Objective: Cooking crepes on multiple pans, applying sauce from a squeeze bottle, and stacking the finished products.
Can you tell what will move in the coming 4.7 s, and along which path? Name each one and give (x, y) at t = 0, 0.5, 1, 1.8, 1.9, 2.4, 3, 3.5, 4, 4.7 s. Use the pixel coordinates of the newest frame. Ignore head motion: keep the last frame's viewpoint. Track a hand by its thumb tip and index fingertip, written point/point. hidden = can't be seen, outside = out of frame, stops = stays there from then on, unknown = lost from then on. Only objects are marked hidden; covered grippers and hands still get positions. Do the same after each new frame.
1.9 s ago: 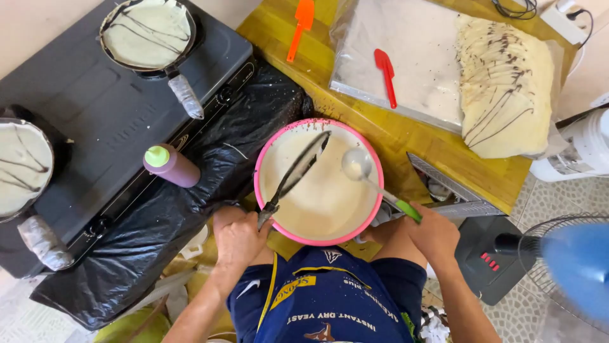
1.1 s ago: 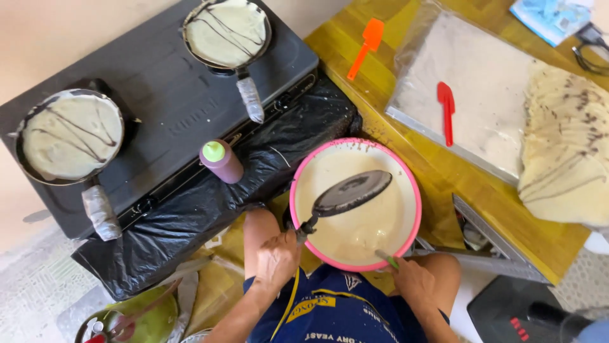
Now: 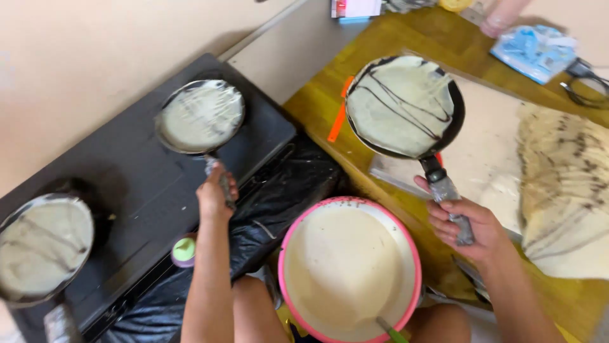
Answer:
small black frying pan with wrapped handle: (404, 107) outside (603, 93) (104, 305) (97, 321) (274, 285) (368, 305) (177, 281) (266, 287) (321, 267)
metal ladle with green handle: (385, 327) (385, 327) (385, 327) (385, 327) (385, 327) (385, 327) (385, 327) (385, 327) (399, 326) (423, 323)
sauce squeeze bottle with green cap: (186, 252) (186, 252) (186, 252) (186, 252) (200, 259) (333, 328) outside (268, 249) (218, 244) (218, 244)
left hand: (218, 163)/(227, 174) (191, 166)/(210, 179) (201, 238)/(263, 227) outside outside outside outside outside outside (281, 328)/(263, 329)
right hand: (445, 210)/(417, 186) outside outside (211, 283)/(234, 255) (194, 287)/(232, 226) (318, 338)/(326, 278) outside/(425, 340) (254, 265)/(272, 224) (371, 332)/(379, 307) outside/(484, 339)

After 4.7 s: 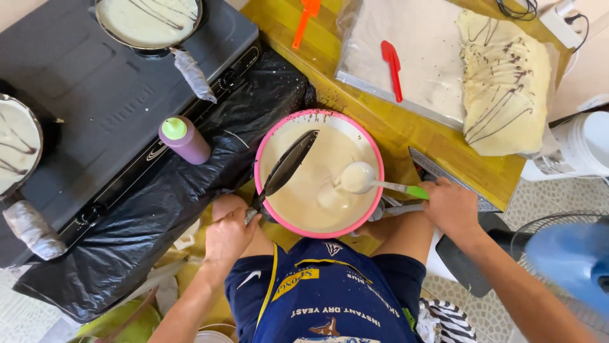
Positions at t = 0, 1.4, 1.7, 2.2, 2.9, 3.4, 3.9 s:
small black frying pan with wrapped handle: (290, 164) (331, 134) (345, 166) (358, 163) (315, 156) (320, 164) (265, 165)
metal ladle with green handle: (383, 184) (345, 153) (361, 159) (386, 146) (367, 198) (355, 220) (363, 227)
left hand: (258, 219)/(241, 221) (312, 185)/(310, 202) (319, 203)/(307, 218) (324, 236)/(318, 241) (261, 214)/(248, 217) (264, 217)/(262, 208) (237, 238)/(226, 225)
right hand: (425, 201)/(429, 195) (398, 193)/(392, 174) (397, 201)/(402, 180) (425, 200)/(429, 180) (397, 225)/(397, 215) (374, 237)/(370, 223) (212, 238)/(218, 220)

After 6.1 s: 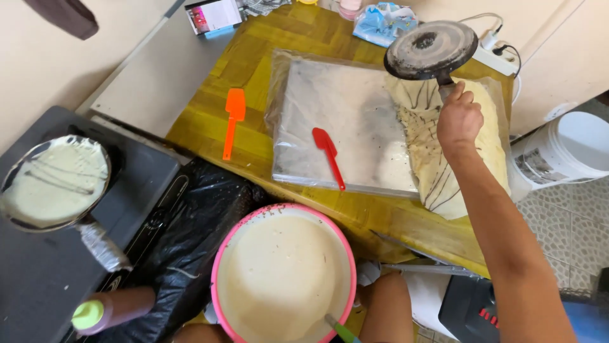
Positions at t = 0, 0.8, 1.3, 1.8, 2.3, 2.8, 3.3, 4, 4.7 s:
small black frying pan with wrapped handle: (431, 50) outside (270, 327) (285, 312) outside (215, 325) (259, 284) (226, 273) (272, 259)
metal ladle with green handle: (336, 327) (336, 327) (336, 327) (336, 327) (338, 323) (340, 320) (353, 295) (276, 293) (277, 321)
sauce squeeze bottle with green cap: (116, 308) (126, 306) (310, 316) outside (127, 311) (118, 313) stops
left hand: (222, 330)/(225, 317) outside outside outside outside outside outside outside (261, 331)/outside
right hand: (455, 106)/(462, 85) (118, 325)/(136, 272) (314, 333)/(300, 290) outside/(348, 316) (122, 338)/(133, 288) (356, 313)/(362, 310) (404, 294)/(397, 290) (361, 305)/(339, 294) (366, 336)/(343, 317)

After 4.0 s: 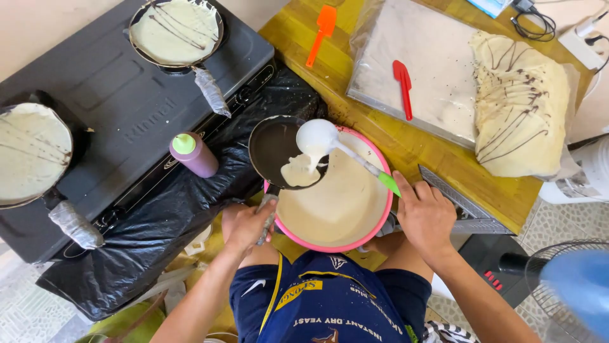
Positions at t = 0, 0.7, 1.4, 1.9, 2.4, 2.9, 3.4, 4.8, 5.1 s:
small black frying pan with wrapped handle: (176, 31) (176, 31) (176, 31) (176, 31) (176, 31) (176, 31) (172, 4) (537, 29) (382, 38)
small black frying pan with wrapped handle: (287, 152) (334, 148) (356, 176) (330, 177) (332, 183) (316, 162) (260, 82) (174, 36) (174, 36)
metal ladle with green handle: (349, 154) (347, 172) (394, 166) (395, 175) (367, 230) (360, 231) hidden (370, 242) (370, 242)
left hand: (277, 203)/(275, 221) (312, 200)/(315, 218) (323, 243)/(319, 247) (301, 229)/(289, 234) (278, 219)/(276, 223) (283, 216)/(272, 215) (261, 157)/(264, 167) (276, 186)/(297, 186) (358, 182)/(342, 160)
right hand: (408, 193)/(395, 176) (409, 213)/(396, 190) (437, 219)/(436, 193) (426, 219)/(428, 200) (378, 244)/(389, 249) (357, 222)/(365, 206) (207, 43)/(201, 54) (544, 98)/(564, 62) (413, 115)/(393, 134)

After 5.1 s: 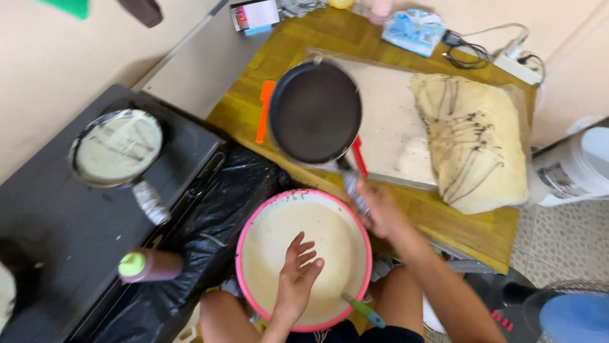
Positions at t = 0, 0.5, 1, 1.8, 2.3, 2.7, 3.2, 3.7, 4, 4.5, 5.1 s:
small black frying pan with wrapped handle: (316, 112) outside (247, 285) (177, 266) (251, 248) (302, 235) outside (415, 297) (264, 261) (257, 277) (274, 262)
metal ladle with green handle: (355, 304) (355, 304) (355, 304) (355, 304) (355, 304) (355, 304) (355, 304) (355, 304) (355, 304) (346, 307) (353, 283)
sauce squeeze bottle with green cap: (152, 266) (152, 262) (308, 313) (264, 240) (197, 260) (147, 276) stops
red silicone spatula: (360, 157) (360, 157) (360, 157) (360, 157) (360, 157) (371, 163) outside (475, 324) (356, 164) (339, 153) (339, 153)
left hand: (319, 261)/(302, 235) outside outside outside unknown
right hand: (360, 181)/(348, 199) (145, 292)/(166, 230) (291, 335)/(285, 280) (250, 248)/(265, 210) (250, 213)/(248, 189) (386, 190)/(389, 170) outside outside/(467, 328) (370, 192)/(368, 172) (359, 310)/(358, 313) (406, 300)/(403, 282)

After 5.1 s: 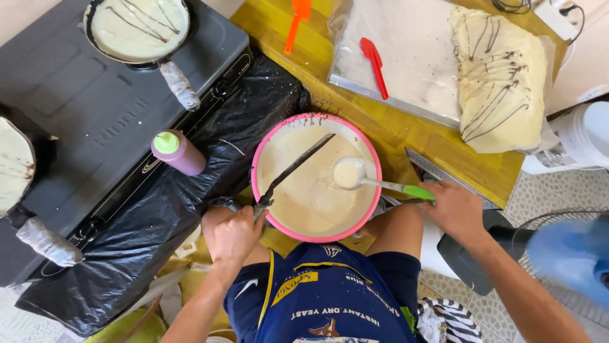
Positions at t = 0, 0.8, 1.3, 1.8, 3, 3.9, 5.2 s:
small black frying pan with wrapped handle: (300, 163) (280, 140) (316, 131) (347, 168) (326, 170) (315, 165) outside
small black frying pan with wrapped handle: (11, 167) (11, 167) (11, 167) (11, 167) (11, 167) (11, 167) (373, 95)
metal ladle with green handle: (379, 183) (341, 130) (338, 158) (374, 158) (363, 205) hidden (364, 217)
left hand: (265, 215)/(247, 223) (263, 199)/(272, 217) (303, 187)/(307, 206) (314, 221)/(305, 237) (260, 220)/(255, 218) (281, 222)/(273, 228) (28, 229)/(41, 230)
right hand: (423, 202)/(421, 189) (397, 173)/(390, 155) (396, 197)/(387, 177) (408, 203)/(411, 183) (390, 224)/(390, 213) (317, 244)/(319, 227) (423, 176)/(393, 159)

